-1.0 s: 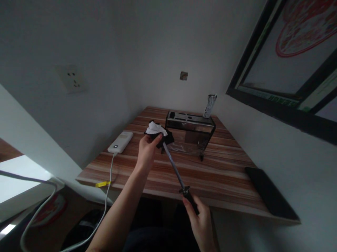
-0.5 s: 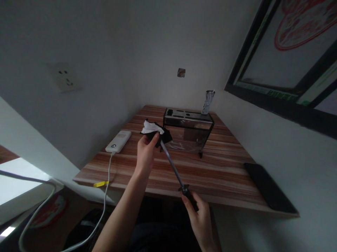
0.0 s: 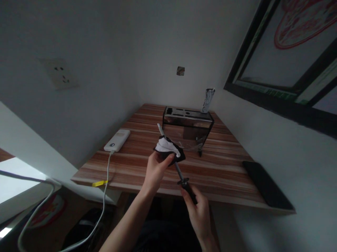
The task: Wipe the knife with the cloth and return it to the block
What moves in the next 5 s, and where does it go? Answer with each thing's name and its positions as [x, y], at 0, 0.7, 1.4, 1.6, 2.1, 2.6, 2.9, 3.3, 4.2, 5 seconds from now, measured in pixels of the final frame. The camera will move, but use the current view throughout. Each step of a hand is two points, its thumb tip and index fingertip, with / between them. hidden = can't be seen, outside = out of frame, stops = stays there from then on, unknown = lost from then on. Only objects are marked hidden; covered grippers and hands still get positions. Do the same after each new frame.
black-handled sharpening steel: [177, 168] [184, 160] [179, 169] [177, 168] [177, 168] [173, 168] [173, 170] [178, 172] [182, 161] [181, 162]
black and white cloth: [169, 149] [185, 164] [172, 154] [169, 148] [158, 129] [154, 128] [155, 132] [168, 147] [183, 165] [180, 164]
left hand: [175, 154]/[173, 150] [191, 173]/[186, 161] [179, 159]/[177, 152] [175, 153]/[173, 146] [163, 132]/[161, 127] [156, 128]/[155, 125] [157, 133]/[157, 131] [172, 149]/[171, 146] [188, 174]/[184, 162] [188, 171]/[182, 161]
right hand: [183, 189]/[179, 185] [187, 186]/[184, 181] [184, 192]/[179, 187] [183, 193]/[179, 187] [184, 195]/[181, 189] [182, 196]/[179, 191] [181, 198]/[178, 192] [182, 196]/[180, 190] [185, 186]/[183, 182] [186, 188]/[182, 183]

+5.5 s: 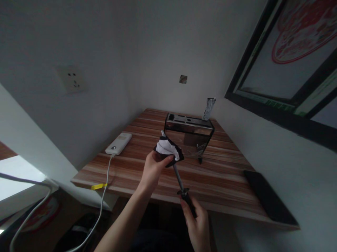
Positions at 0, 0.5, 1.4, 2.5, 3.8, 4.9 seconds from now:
black and white cloth: [168, 150] [158, 133] [155, 136] [180, 164] [174, 164] [161, 135]
left hand: [174, 155]/[172, 149] [163, 136]/[160, 133] [159, 139]/[158, 140] [186, 172]/[183, 167] [181, 170]/[177, 162] [164, 136]/[162, 131]

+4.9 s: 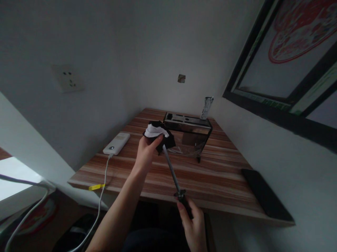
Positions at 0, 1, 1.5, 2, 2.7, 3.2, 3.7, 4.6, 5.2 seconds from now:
black-handled sharpening steel: [173, 174] [178, 177] [181, 170] [181, 169] [175, 176] [171, 174] [168, 174] [176, 175] [180, 168]
black and white cloth: [159, 134] [174, 160] [182, 172] [181, 172] [169, 155] [156, 136] [152, 133] [171, 160] [181, 171]
left hand: [162, 135]/[160, 130] [179, 164]/[178, 158] [187, 181]/[183, 169] [188, 184]/[184, 175] [173, 161]/[172, 155] [160, 140]/[159, 139] [154, 135]/[153, 134] [175, 164]/[175, 160] [186, 181]/[183, 170]
right hand: [179, 202]/[176, 197] [180, 202]/[178, 197] [182, 196]/[180, 192] [182, 195]/[181, 190] [179, 200]/[175, 195] [177, 203]/[174, 198] [176, 205]/[174, 198] [179, 199]/[177, 193] [183, 193]/[180, 188]

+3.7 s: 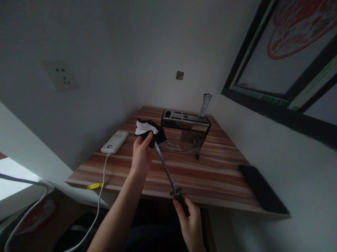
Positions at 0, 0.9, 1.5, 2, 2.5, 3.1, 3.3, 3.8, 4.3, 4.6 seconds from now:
black-handled sharpening steel: [167, 172] [175, 172] [179, 165] [178, 167] [174, 173] [166, 172] [165, 172] [170, 173] [174, 169] [177, 165]
black and white cloth: [150, 131] [170, 157] [180, 168] [179, 170] [168, 156] [150, 134] [146, 134] [156, 142] [172, 163] [177, 167]
left hand: [152, 133]/[151, 132] [174, 161]/[173, 157] [185, 178]/[182, 167] [184, 176]/[181, 167] [173, 161]/[171, 155] [153, 136]/[151, 133] [149, 134]/[148, 132] [159, 144]/[159, 143] [178, 168]/[175, 163] [183, 175]/[180, 168]
right hand: [175, 201]/[173, 195] [178, 195]/[176, 190] [182, 190]/[179, 185] [181, 192]/[178, 186] [178, 197]/[175, 192] [176, 200]/[173, 194] [175, 201]/[171, 195] [177, 198]/[173, 194] [179, 192]/[176, 187] [181, 190]/[178, 185]

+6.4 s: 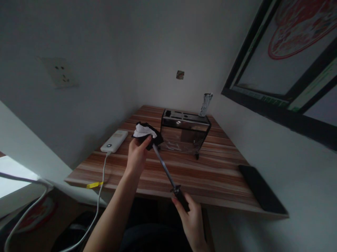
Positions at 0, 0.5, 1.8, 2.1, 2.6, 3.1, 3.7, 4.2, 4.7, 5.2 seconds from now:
black-handled sharpening steel: [166, 170] [162, 172] [171, 165] [171, 165] [169, 166] [169, 164] [165, 168] [164, 170] [161, 166] [160, 167]
black and white cloth: [147, 134] [135, 132] [171, 168] [172, 169] [171, 170] [170, 169] [160, 156] [147, 135] [140, 130] [139, 132]
left hand: [151, 136]/[149, 132] [139, 132]/[138, 129] [175, 180]/[174, 171] [177, 182]/[175, 171] [176, 182]/[174, 173] [177, 180]/[172, 171] [167, 162]/[164, 157] [153, 140]/[150, 134] [144, 131]/[144, 126] [141, 131]/[141, 126]
right hand: [174, 198]/[172, 193] [175, 202]/[173, 199] [173, 192]/[170, 198] [174, 192]/[172, 202] [172, 193]/[170, 201] [172, 194]/[168, 191] [170, 194]/[167, 197] [171, 198]/[169, 193] [170, 197]/[166, 194] [170, 198]/[166, 193]

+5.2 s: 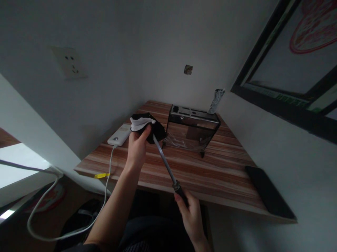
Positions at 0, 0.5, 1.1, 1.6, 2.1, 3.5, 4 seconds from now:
black-handled sharpening steel: [166, 163] [171, 168] [178, 161] [177, 164] [176, 168] [174, 169] [177, 172]
black and white cloth: [147, 127] [160, 145] [180, 165] [179, 166] [167, 149] [158, 130] [166, 143]
left hand: [150, 126]/[149, 121] [165, 147]/[165, 143] [187, 176]/[183, 165] [186, 174]/[182, 164] [175, 154]/[174, 150] [162, 135]/[162, 130] [172, 147]/[171, 142]
right hand: [175, 194]/[171, 188] [176, 193]/[172, 190] [182, 188]/[178, 188] unknown

